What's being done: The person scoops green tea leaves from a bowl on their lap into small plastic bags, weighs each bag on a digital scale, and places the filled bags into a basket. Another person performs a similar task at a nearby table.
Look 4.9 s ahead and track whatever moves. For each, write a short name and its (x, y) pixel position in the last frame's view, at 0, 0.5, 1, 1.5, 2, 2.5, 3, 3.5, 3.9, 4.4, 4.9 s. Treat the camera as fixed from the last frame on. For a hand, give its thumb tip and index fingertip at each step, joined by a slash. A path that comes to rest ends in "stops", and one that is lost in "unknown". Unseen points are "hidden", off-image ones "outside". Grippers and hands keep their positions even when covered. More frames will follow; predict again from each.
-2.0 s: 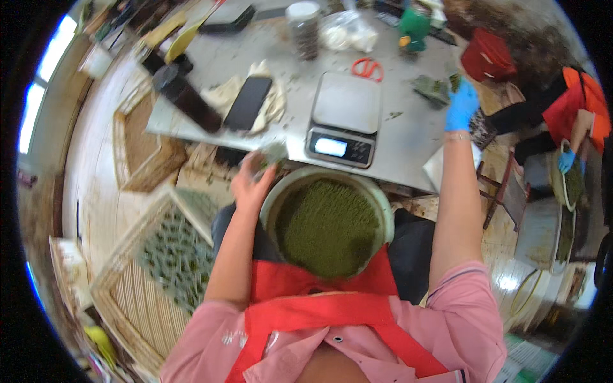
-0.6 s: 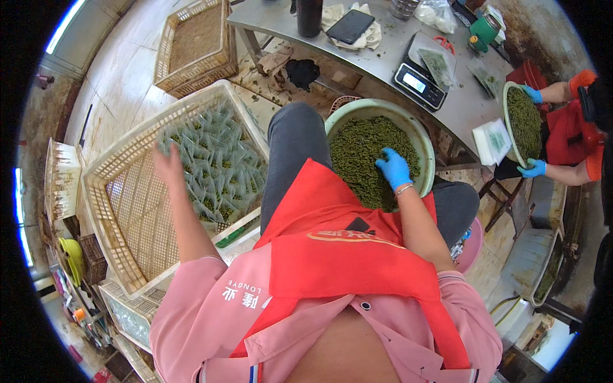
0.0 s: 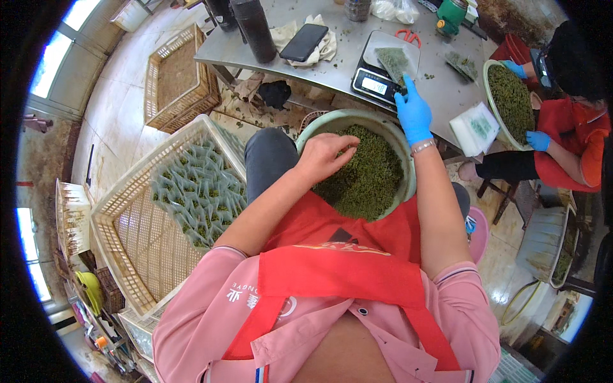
small clear bag of green leaves: (393, 63) (393, 63) (393, 63) (393, 63) (392, 55) (331, 92) (331, 87) (336, 86) (324, 90) (321, 90) (318, 95)
left hand: (351, 152)/(354, 143) (370, 143)/(372, 126) (349, 142)/(349, 127) (357, 140)/(360, 125) (330, 104)/(326, 93) (328, 102)/(327, 79) (331, 104)/(320, 80) (335, 105)/(326, 80) (332, 100)/(314, 81) (327, 99)/(310, 85) (322, 103)/(308, 91)
right hand: (397, 97)/(403, 83) (381, 129)/(381, 129) (401, 95)/(406, 91) (380, 145)/(382, 144) (396, 74)/(394, 61) (336, 101)/(329, 96) (375, 105)/(369, 91) (359, 87)/(357, 76) (452, 61)/(461, 54) (450, 60)/(457, 51) (437, 65)/(443, 61)

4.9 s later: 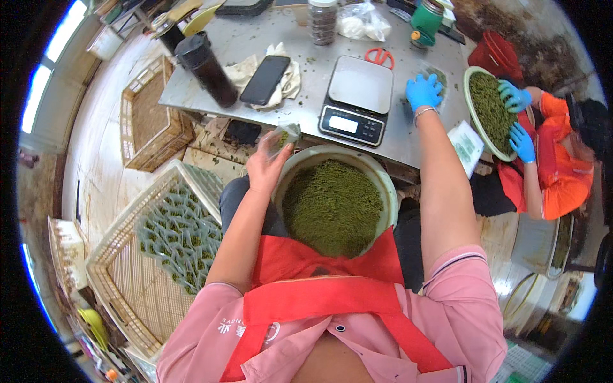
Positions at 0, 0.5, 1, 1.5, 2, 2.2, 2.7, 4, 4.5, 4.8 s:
small clear bag of green leaves: (284, 138) (248, 149) (140, 272) (149, 252) hidden hidden hidden hidden hidden hidden
small clear bag of green leaves: (427, 82) (350, 84) (354, 95) stops
left hand: (289, 147)/(274, 134) (238, 155)/(237, 147) (141, 271)/(139, 274) (156, 255)/(147, 252) (319, 210)/(321, 196) (314, 205)/(314, 195) (320, 202)/(319, 185) (327, 190)/(329, 188) (307, 187)/(309, 181) (310, 191)/(311, 184)
right hand: (412, 82)/(419, 76) (370, 100)/(362, 92) (346, 178)/(340, 164) (337, 207)/(342, 196) (347, 195)/(345, 188) (361, 147)/(360, 122) (356, 150)/(361, 145) (339, 188)/(336, 174) (367, 114)/(369, 109) (371, 112)/(385, 103)

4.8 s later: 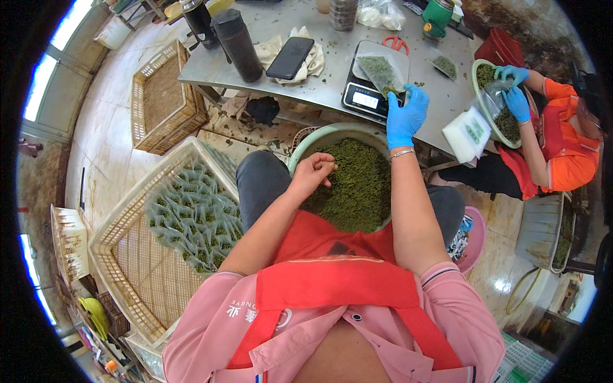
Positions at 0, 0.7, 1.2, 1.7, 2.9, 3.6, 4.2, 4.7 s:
left hand: (333, 164)/(333, 159) (328, 158)/(328, 154) (340, 182)/(341, 166) (324, 176)/(321, 174) (342, 167)/(340, 145) (335, 167)/(338, 173) (351, 175)/(352, 185) (345, 178)/(345, 176)
right hand: (392, 93)/(405, 85) (383, 142)/(383, 135) (350, 177)/(351, 175) (380, 178)/(377, 174) (383, 167)/(374, 161) (395, 118)/(394, 107) (363, 174)/(360, 156) (370, 170)/(368, 163)

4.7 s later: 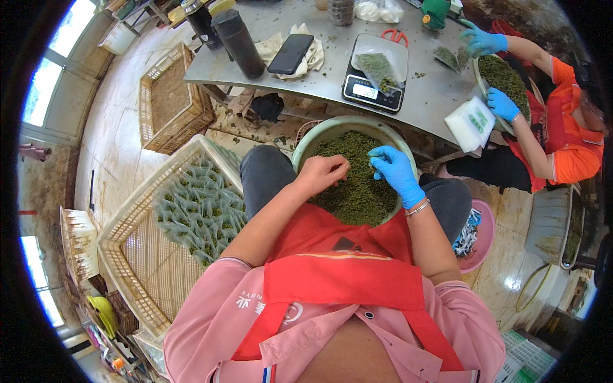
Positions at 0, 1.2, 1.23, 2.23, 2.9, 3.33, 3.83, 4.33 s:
small clear bag of green leaves: (376, 69) (328, 94) (328, 95) (317, 97) (286, 114) (153, 231) (180, 240) hidden
small clear bag of green leaves: (445, 58) (445, 58) (445, 58) (445, 58) (439, 99) (434, 99) (427, 99) (427, 99)
small clear bag of green leaves: (463, 57) (463, 57) (463, 57) (450, 57) (443, 86) (375, 64) stops
left hand: (347, 169)/(347, 167) (327, 115)/(320, 89) (325, 115)/(320, 89) (325, 108)/(308, 95) (275, 119)/(276, 114) (156, 228)/(156, 226) (188, 239)/(175, 244) (318, 183)/(317, 161)
right hand: (372, 161)/(370, 154) (335, 109)/(331, 104) (334, 110)/(329, 104) (442, 66)/(443, 66) (442, 76)/(440, 66) (394, 69)/(389, 53) (365, 168)/(363, 153) (359, 175)/(359, 167)

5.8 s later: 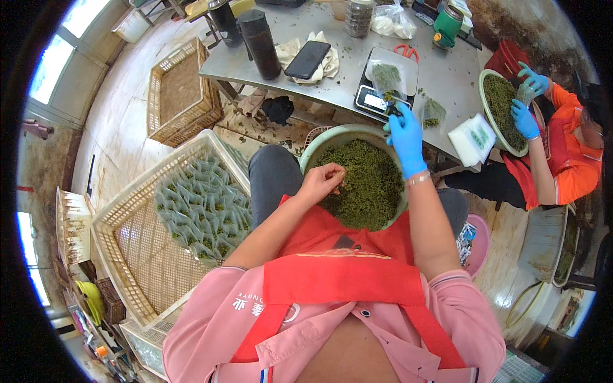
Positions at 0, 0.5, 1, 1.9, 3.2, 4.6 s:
small clear bag of green leaves: (386, 79) (386, 79) (386, 79) (386, 79) (386, 79) (338, 105)
left hand: (343, 174)/(345, 174) (353, 181)/(352, 180) (349, 188)/(348, 189) (351, 166)/(350, 164) (350, 175)/(349, 175) (337, 116)/(327, 97)
right hand: (390, 119)/(394, 107) (364, 177)/(361, 174) (371, 176)/(369, 178) (361, 173)/(358, 168) (358, 178)/(356, 177) (344, 115)/(341, 109)

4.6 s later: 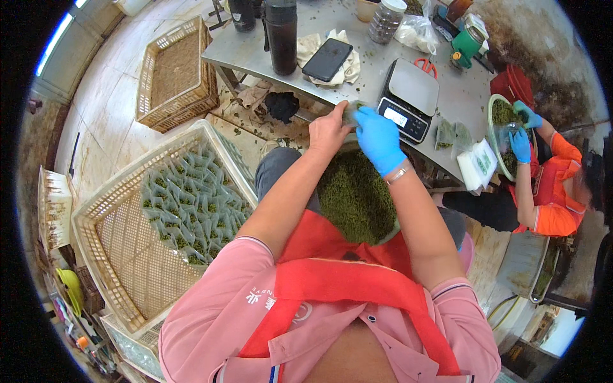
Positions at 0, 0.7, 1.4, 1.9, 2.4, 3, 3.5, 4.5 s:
small clear bag of green leaves: (353, 113) (355, 112) (342, 116) (202, 145) (130, 206) hidden hidden hidden
small clear bag of green leaves: (462, 138) (462, 138) (461, 129) (409, 91) (408, 93) (408, 93) (408, 93) (354, 112)
left hand: (350, 124)/(342, 102) (338, 127)/(343, 100) (341, 121)/(322, 105) (198, 147)/(194, 141) (127, 199)/(127, 205) (206, 164)/(197, 151) (355, 164)/(357, 151) (338, 130)/(344, 106)
right hand: (360, 126)/(357, 119) (353, 134)/(347, 126) (460, 135)/(460, 131) (427, 104)/(427, 92) (380, 180)/(376, 169) (358, 197)/(362, 192) (402, 140)/(406, 125) (350, 135)/(343, 127)

